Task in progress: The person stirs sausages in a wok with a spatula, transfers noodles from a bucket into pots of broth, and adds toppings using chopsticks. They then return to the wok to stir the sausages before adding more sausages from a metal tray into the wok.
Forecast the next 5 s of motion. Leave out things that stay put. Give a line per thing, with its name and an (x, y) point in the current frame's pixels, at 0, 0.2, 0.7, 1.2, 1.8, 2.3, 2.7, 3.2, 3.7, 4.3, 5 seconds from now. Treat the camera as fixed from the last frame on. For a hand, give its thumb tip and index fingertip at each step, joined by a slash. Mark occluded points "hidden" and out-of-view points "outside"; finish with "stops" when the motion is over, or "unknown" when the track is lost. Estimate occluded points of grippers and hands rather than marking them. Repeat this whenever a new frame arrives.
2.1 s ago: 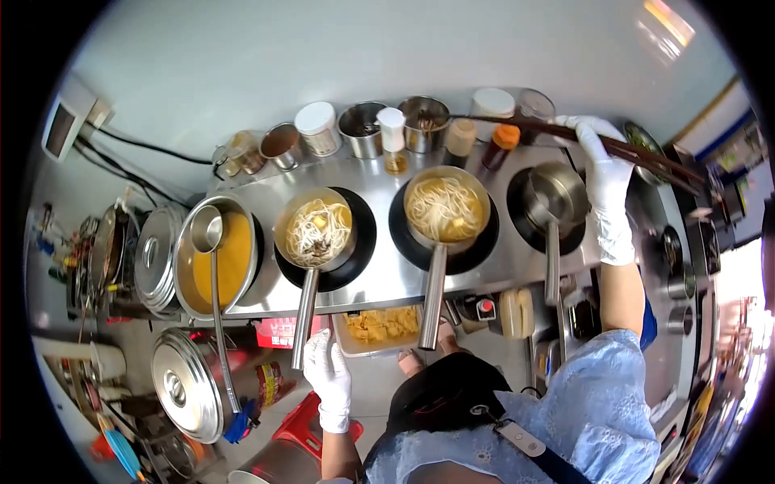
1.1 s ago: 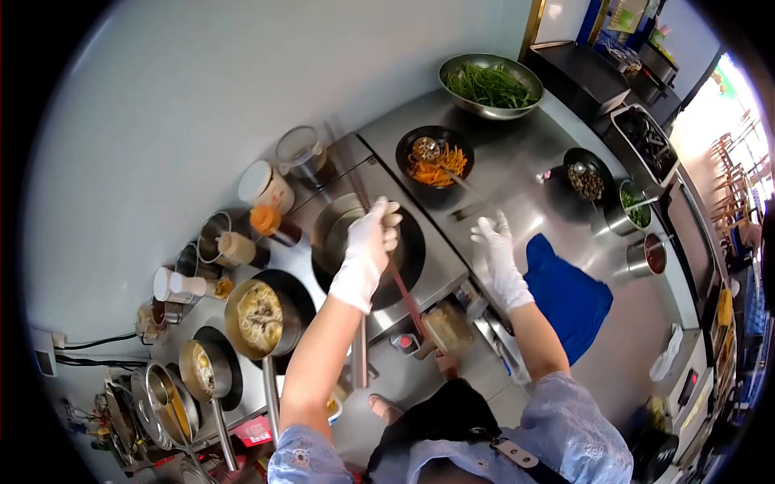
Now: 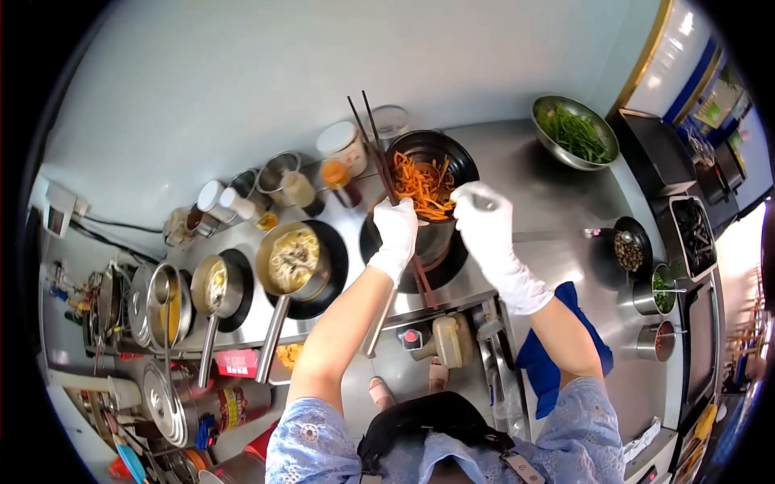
long dark wooden chopsticks: (395, 206) (328, 238) (234, 287) (216, 307) (199, 319) (183, 324) (170, 301) (169, 297) (166, 293) (166, 300) (152, 313)
black bowl of shredded carrots: (430, 177) (365, 205) (254, 259) (225, 276) (205, 288) (189, 298) (171, 282) (174, 276) (173, 276) (171, 282) (151, 292)
small perforated metal spoon: (458, 195) (408, 202) (288, 250) (259, 252) (289, 254) (221, 280) (196, 281) (197, 277) (209, 268) (219, 259) (223, 257)
left hand: (406, 196)/(410, 193) (337, 225)/(343, 222) (237, 277)/(243, 279) (214, 292)/(221, 292) (200, 306)/(204, 307) (184, 314)/(188, 314) (171, 298)/(172, 295) (171, 293)/(174, 289) (167, 288)/(171, 286) (167, 295)/(170, 293) (151, 305)/(154, 302)
right hand: (462, 198)/(457, 200) (432, 193)/(422, 195) (282, 256)/(276, 260) (246, 264)/(242, 266) (268, 283)/(265, 281) (217, 322)/(208, 317) (171, 298)/(171, 297) (186, 309)/(177, 302) (186, 298)/(181, 293) (186, 265)/(187, 269) (192, 295)/(187, 290)

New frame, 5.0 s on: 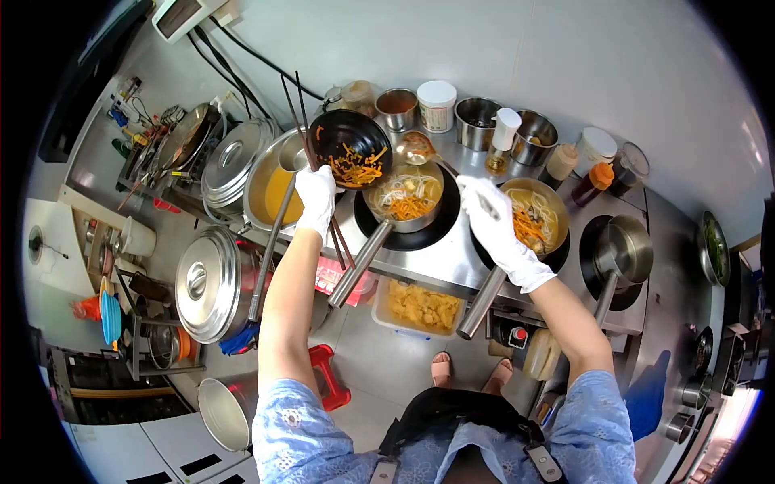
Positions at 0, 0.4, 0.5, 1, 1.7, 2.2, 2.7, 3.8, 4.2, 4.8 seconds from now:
long dark wooden chopsticks: (316, 175) (471, 194) (579, 212) (660, 278) (661, 306) (595, 243) (605, 269) (449, 188) (448, 189) (451, 195)
black bowl of shredded carrots: (349, 149) (543, 164) (639, 208) (684, 275) (677, 272) stops
small perforated metal spoon: (448, 168) (549, 185) (609, 219) (685, 288) stops
left hand: (327, 165)/(328, 163) (492, 176)/(493, 182) (599, 207)/(596, 211) (667, 277)/(663, 276) (657, 289)/(660, 289) (482, 331)/(470, 309) (459, 343)/(436, 313) (344, 310)/(327, 291) stops
right hand: (469, 197)/(460, 185) (629, 218)/(621, 209) (683, 263)/(679, 252) (680, 381)/(678, 374) (673, 323)/(674, 315) (593, 246)/(590, 238) (607, 266)/(604, 256) (450, 180)/(450, 178) (448, 182)/(449, 179) (446, 191)/(447, 187)

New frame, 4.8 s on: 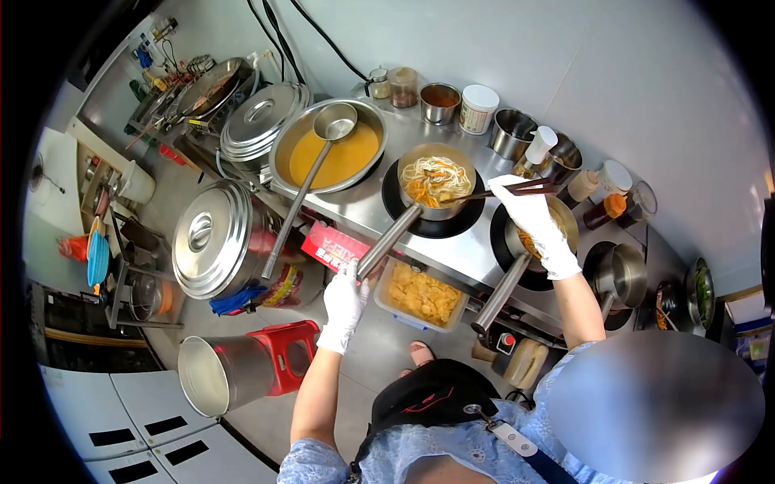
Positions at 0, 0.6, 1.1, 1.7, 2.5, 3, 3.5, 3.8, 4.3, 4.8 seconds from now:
long dark wooden chopsticks: (499, 191) (492, 171) (430, 191) hidden hidden hidden hidden hidden hidden hidden
metal spatula with dark handle: hidden hidden hidden hidden hidden (125, 151) (156, 115) (157, 102) (166, 100) (182, 86)
left hand: (364, 284)/(353, 260) (360, 293)/(337, 266) (317, 440)/(306, 434) (237, 460)/(240, 460) (167, 416)/(169, 415) (133, 269)/(136, 267) (142, 201)/(144, 201) (150, 179)/(152, 179) (155, 178)/(158, 179) (155, 191)/(156, 194)
right hand: (497, 187)/(496, 183) (500, 182)/(496, 169) (448, 196)/(444, 181) (160, 354)/(145, 342) (114, 318)/(115, 311) (131, 194)/(137, 187) (173, 124)/(179, 116) (171, 112)/(178, 104) (179, 116)/(184, 107) (194, 101)/(200, 93)

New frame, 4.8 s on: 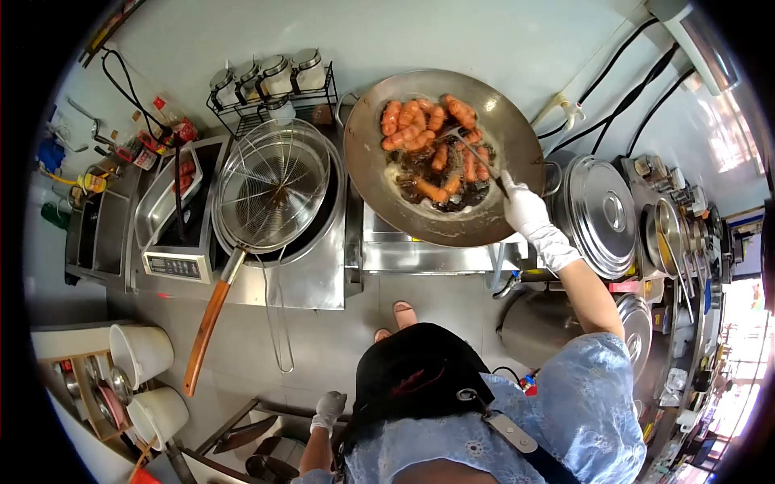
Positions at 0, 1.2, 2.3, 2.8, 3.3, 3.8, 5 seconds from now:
metal spatula with dark handle: (477, 156) (464, 156) (502, 220) (462, 162) (500, 198) (442, 173) (528, 224)
left hand: (346, 397)/(341, 398) (276, 337)/(291, 336) (312, 328)/(324, 324) (305, 337)/(316, 333) (312, 326)/(325, 325) (310, 328)/(323, 327) unknown
right hand: (512, 199)/(506, 173) (495, 199)/(492, 173) (539, 275)/(537, 240) (490, 200)/(490, 174) (534, 246)/(530, 217) (469, 218)/(471, 193) (568, 283)/(566, 249)

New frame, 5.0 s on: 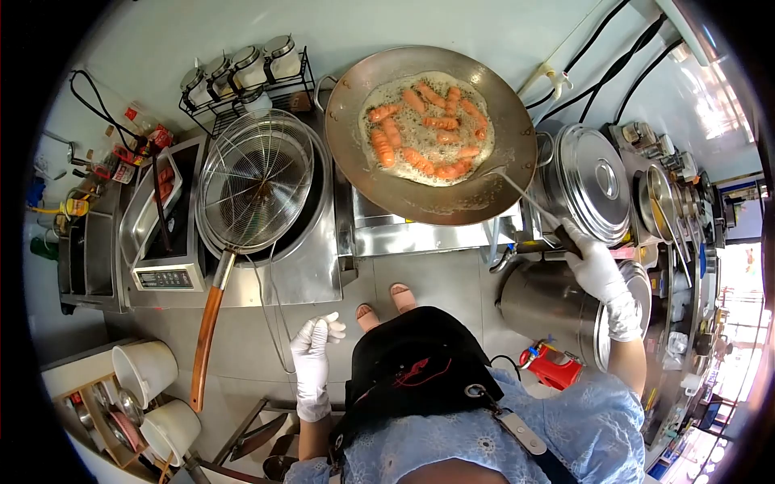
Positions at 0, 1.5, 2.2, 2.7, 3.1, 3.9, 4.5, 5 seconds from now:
metal spatula with dark handle: (530, 198) (483, 170) (425, 125) (483, 157) (527, 196) (456, 152) (502, 171) (492, 136)
right hand: (572, 255)/(567, 221) (526, 216)/(519, 182) (476, 164)/(461, 133) (537, 209)/(523, 175) (576, 251)/(569, 214) (486, 196)/(485, 169) (534, 215)/(530, 187) (520, 191)/(522, 162)

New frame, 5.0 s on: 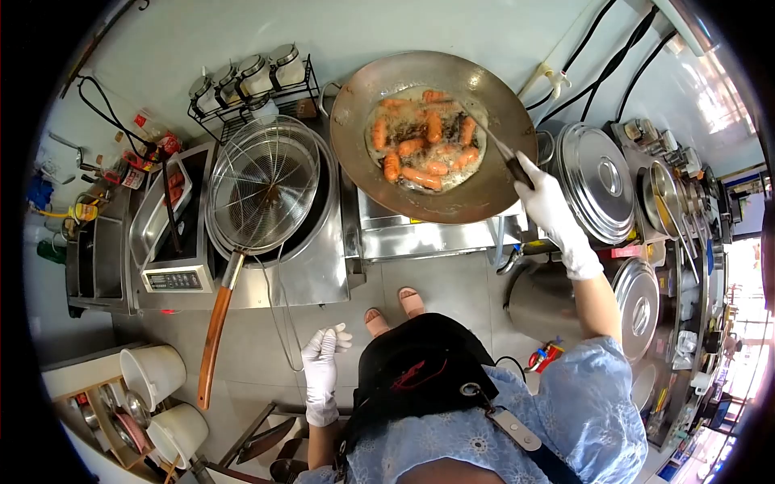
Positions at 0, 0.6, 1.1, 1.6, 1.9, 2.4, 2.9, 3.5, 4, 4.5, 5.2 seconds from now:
metal spatula with dark handle: (490, 134) (508, 157) (532, 170) (534, 176) (541, 188) (491, 192) (454, 153) (472, 122) (461, 141) (503, 172) (469, 191)
right hand: (520, 187)/(521, 159) (534, 207)/(537, 180) (567, 235)/(569, 200) (572, 239)/(573, 205) (582, 252)/(582, 218) (530, 241)/(528, 210) (485, 197)/(486, 172) (506, 168)/(505, 137) (490, 177)/(484, 154) (534, 223)/(535, 193) (506, 240)/(503, 212)

